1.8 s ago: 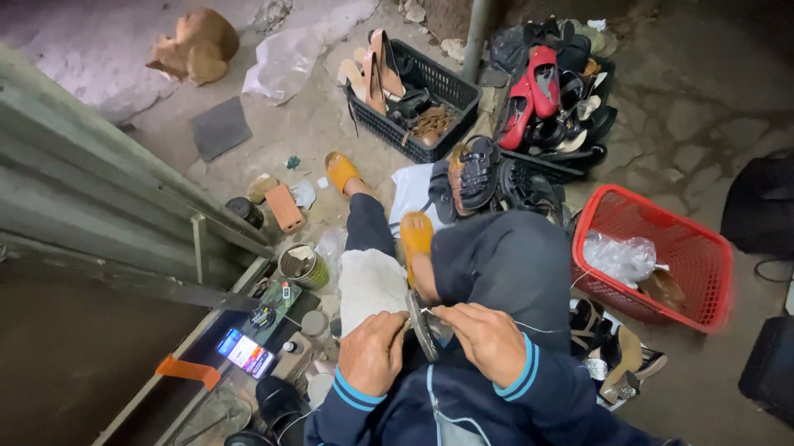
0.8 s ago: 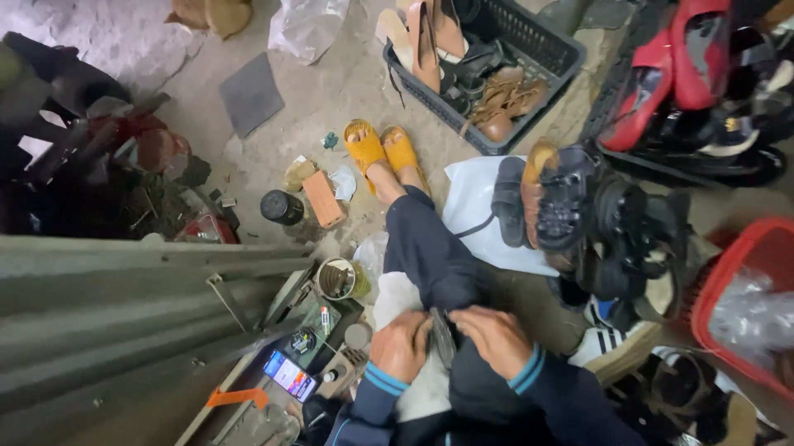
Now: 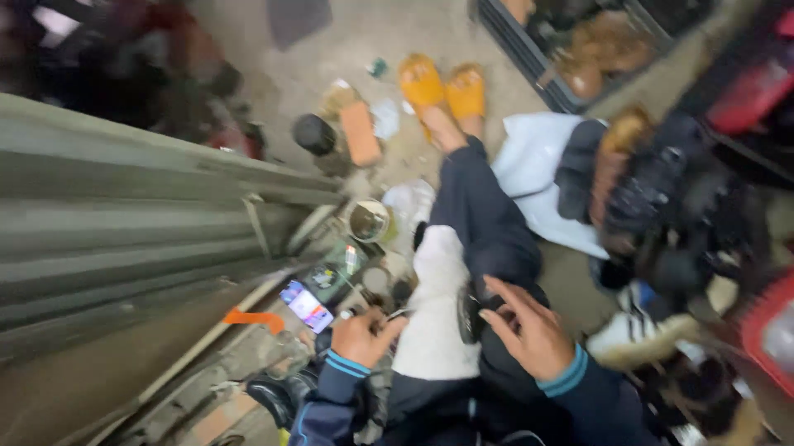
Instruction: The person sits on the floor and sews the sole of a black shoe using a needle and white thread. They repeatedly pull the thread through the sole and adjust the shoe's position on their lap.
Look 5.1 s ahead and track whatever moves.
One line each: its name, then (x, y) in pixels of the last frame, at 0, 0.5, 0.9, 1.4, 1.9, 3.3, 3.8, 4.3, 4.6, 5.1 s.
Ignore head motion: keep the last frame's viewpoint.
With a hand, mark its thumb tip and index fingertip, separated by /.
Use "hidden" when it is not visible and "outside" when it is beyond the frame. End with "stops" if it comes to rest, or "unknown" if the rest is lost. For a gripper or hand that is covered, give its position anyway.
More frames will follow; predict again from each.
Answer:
black shoe with stitched sole: (469, 312) (472, 311) (472, 311) (494, 305) (505, 309) (484, 311) (470, 310) (482, 307) (502, 313) (512, 311)
sewing needle awl: (387, 318) (406, 306) (432, 307) (471, 320) (482, 301) (452, 310) (445, 312) (460, 322) (492, 320) (502, 310)
white thread: (487, 291) (484, 296) (517, 299) (483, 306) (494, 289) (472, 301) (503, 292) (496, 301) (502, 307) (511, 300)
left hand: (404, 322)/(376, 335) (421, 302)/(417, 319) (450, 302)/(449, 304) (480, 328)/(472, 341) (489, 301)/(490, 293) (465, 314)/(453, 286) (459, 309)/(450, 281) (465, 316)/(474, 301) (487, 324)/(499, 306) (502, 315)/(510, 303)
right hand: (488, 315)/(487, 280) (496, 321)/(488, 286) (561, 310)/(559, 303) (506, 311)/(503, 279) (522, 317)/(521, 296) (489, 324)/(502, 309) (531, 303)/(537, 279) (530, 298)/(512, 317) (509, 343)/(529, 334) (521, 321)/(534, 317)

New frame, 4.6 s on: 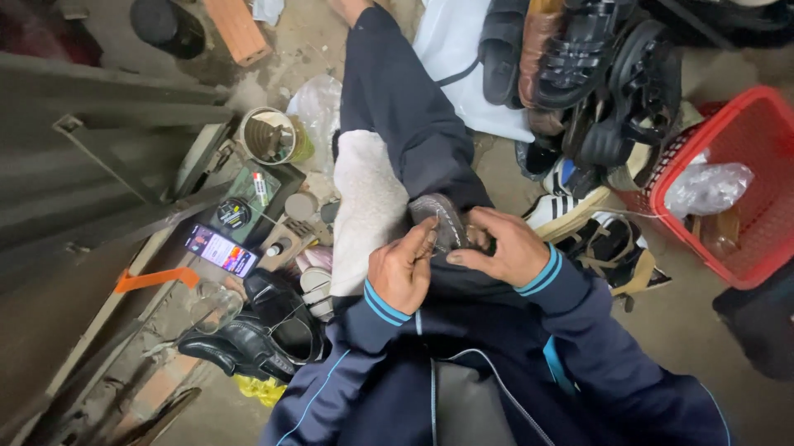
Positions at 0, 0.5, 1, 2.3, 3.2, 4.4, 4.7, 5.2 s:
black shoe with stitched sole: (439, 224) (448, 219) (460, 223) (453, 219) (400, 228) (414, 228) stops
sewing needle awl: (429, 235) (439, 222) (443, 222) (455, 214) (381, 226) (382, 230) (325, 255) (335, 253)
white thread: (438, 218) (447, 209) (464, 211) (442, 205) (451, 202) (430, 217) (416, 217) (428, 235)
left hand: (424, 241)/(436, 219) (439, 228)/(446, 213) (434, 248)/(441, 214) (426, 240)/(450, 221) (376, 231)/(378, 232) (390, 234)/(377, 238) (344, 246)/(320, 269) (355, 236)/(359, 257)
right hand: (450, 255)/(469, 241) (460, 229)/(472, 222) (488, 234)/(494, 236) (470, 232)/(479, 221) (495, 194)/(502, 180) (436, 221)/(420, 189) (436, 218)/(428, 199) (474, 269)/(458, 273)

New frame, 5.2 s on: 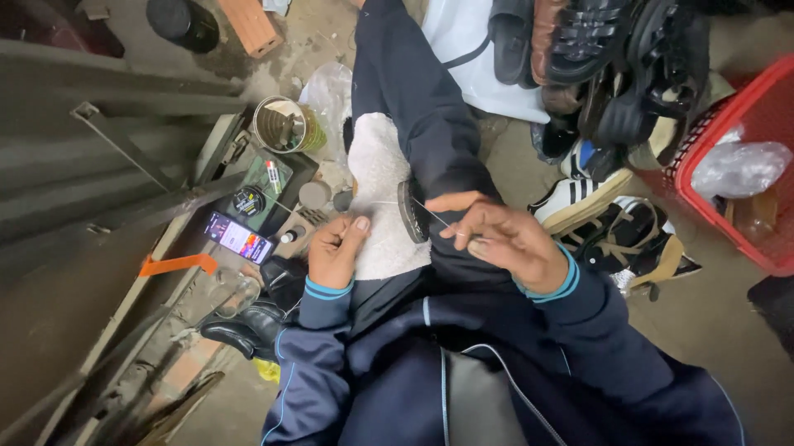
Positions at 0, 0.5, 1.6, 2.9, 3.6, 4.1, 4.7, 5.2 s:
black shoe with stitched sole: (413, 211) (418, 207) (448, 200) (449, 203) (437, 204) (438, 209) (446, 207) (475, 193)
sewing needle awl: (341, 235) (378, 220) (423, 206) (285, 284) (412, 239) (410, 242) (427, 231) (403, 205)
white thread: (432, 213) (403, 199) (433, 188) (401, 232) (439, 211) (477, 209) (471, 229) (456, 201)
left hand: (361, 218)/(366, 239) (394, 209)/(399, 207) (436, 198)/(435, 195) (300, 278)/(297, 278) (424, 226)/(436, 215) (420, 232)/(429, 212) (431, 228)/(442, 203) (391, 231)/(400, 209)
right hand: (475, 243)/(459, 249) (410, 231)/(422, 183) (464, 204)/(475, 213) (466, 211)/(479, 215) (440, 229)/(458, 215) (583, 195)/(567, 229) (453, 238)/(468, 218) (512, 203)/(517, 201)

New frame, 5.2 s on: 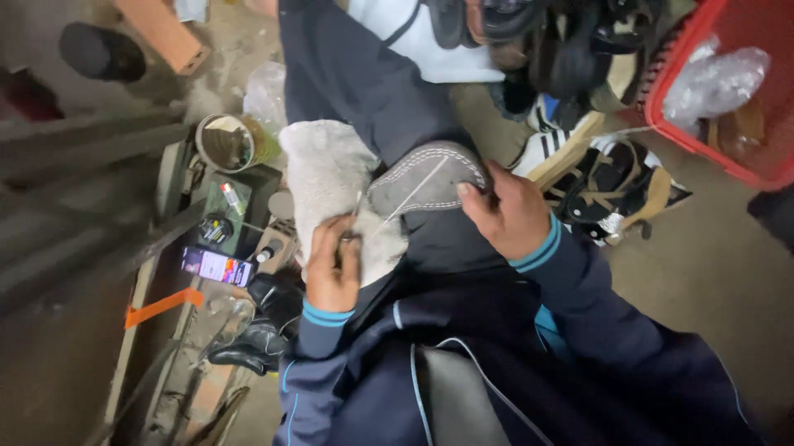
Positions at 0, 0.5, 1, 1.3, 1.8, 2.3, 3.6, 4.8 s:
black shoe with stitched sole: (428, 181) (423, 173) (424, 175) (422, 182) (382, 201) (364, 211) (366, 215) (397, 200)
sewing needle awl: (356, 211) (424, 173) (427, 174) (419, 183) (361, 194) (338, 204) (301, 242) (363, 220)
white thread: (416, 190) (430, 171) (431, 172) (404, 185) (481, 188) (420, 181) (372, 201) (380, 202)
left hand: (349, 239)/(353, 216) (405, 209)/(415, 179) (408, 208)/(421, 180) (391, 219)/(412, 194) (336, 217)/(359, 204) (325, 221)/(338, 210) (307, 253)/(288, 270) (367, 215)/(360, 237)
right hand: (467, 186)/(474, 180) (448, 181)/(455, 170) (445, 181)/(454, 169) (438, 196)/(455, 179) (380, 220)/(395, 191) (463, 143)/(475, 147) (396, 199)/(382, 185) (411, 217)/(436, 218)

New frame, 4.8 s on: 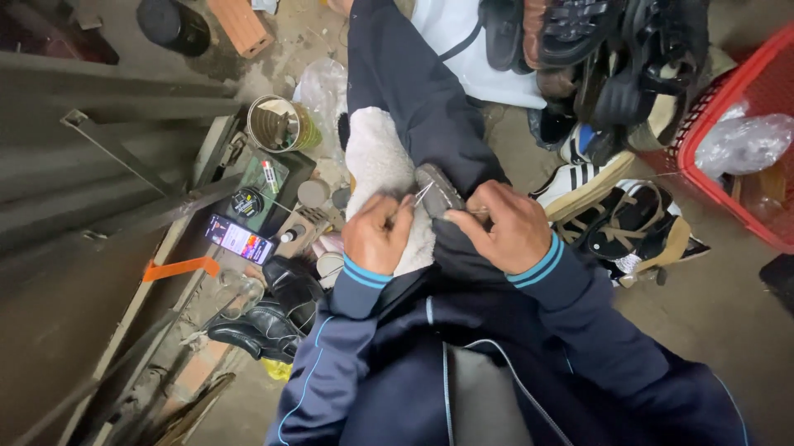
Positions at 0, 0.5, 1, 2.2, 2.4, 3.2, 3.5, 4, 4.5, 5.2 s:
black shoe with stitched sole: (439, 193) (437, 195) (411, 200) (404, 180) (405, 178) (446, 195) (454, 190) (455, 170) stops
sewing needle awl: (404, 207) (399, 199) (255, 348) (377, 214) (381, 204) (420, 214) (369, 223) (453, 172) (459, 157) (458, 158)
white thread: (422, 193) (413, 180) (437, 191) (422, 187) (415, 182) (428, 182) (439, 173) (434, 166) stops
left hand: (409, 202)/(398, 222) (412, 192)/(413, 193) (249, 331)/(266, 364) (378, 211)/(385, 214) (384, 195)/(392, 181) (414, 202)/(424, 174) (369, 216)/(377, 207) (431, 203)/(446, 178) (442, 189)/(456, 164) (437, 190)/(454, 166)
right hand: (451, 210)/(476, 214) (445, 215)/(475, 224) (474, 190)/(474, 187) (453, 178)/(461, 218) (411, 223)/(416, 165) (452, 205)/(472, 204) (478, 199)/(504, 201) (482, 178)/(503, 161) (481, 175)/(497, 155) (477, 176)/(493, 161)

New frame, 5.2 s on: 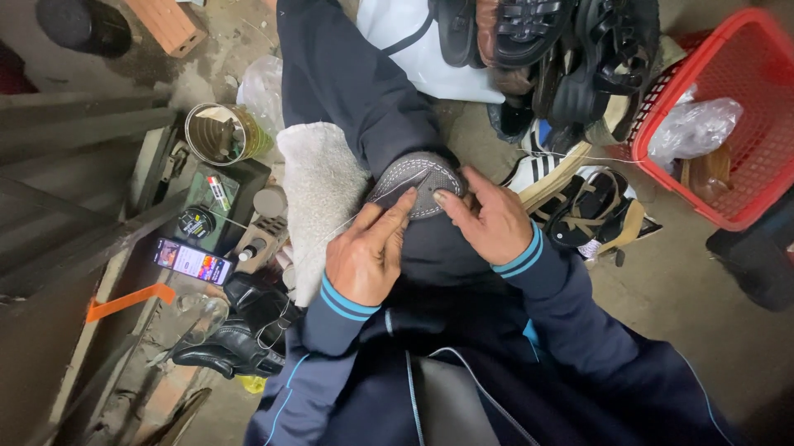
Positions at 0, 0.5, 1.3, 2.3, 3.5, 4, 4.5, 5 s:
black shoe with stitched sole: (417, 187) (390, 203) (371, 222) (363, 217) (350, 234) (372, 209) (399, 212) (407, 218)
sewing needle awl: (418, 186) (368, 203) (352, 203) (343, 195) (301, 242) (330, 223) (362, 223) (376, 219)
white thread: (392, 192) (451, 188) (386, 192) (381, 178) (387, 218) (351, 197) (384, 208) (390, 206)
left hand: (399, 221)/(415, 194) (344, 224)/(373, 206) (350, 210)/(351, 210) (342, 195)/(341, 198) (271, 214)/(327, 234) (349, 213)/(351, 210) (370, 215)/(360, 238) (393, 213)/(387, 202)
right hand: (440, 198)/(456, 176) (389, 229)/(403, 206) (405, 206)/(396, 197) (398, 194)/(380, 152) (422, 256)/(407, 264) (370, 219)/(368, 177) (411, 219)/(427, 209) (417, 228)/(434, 224)

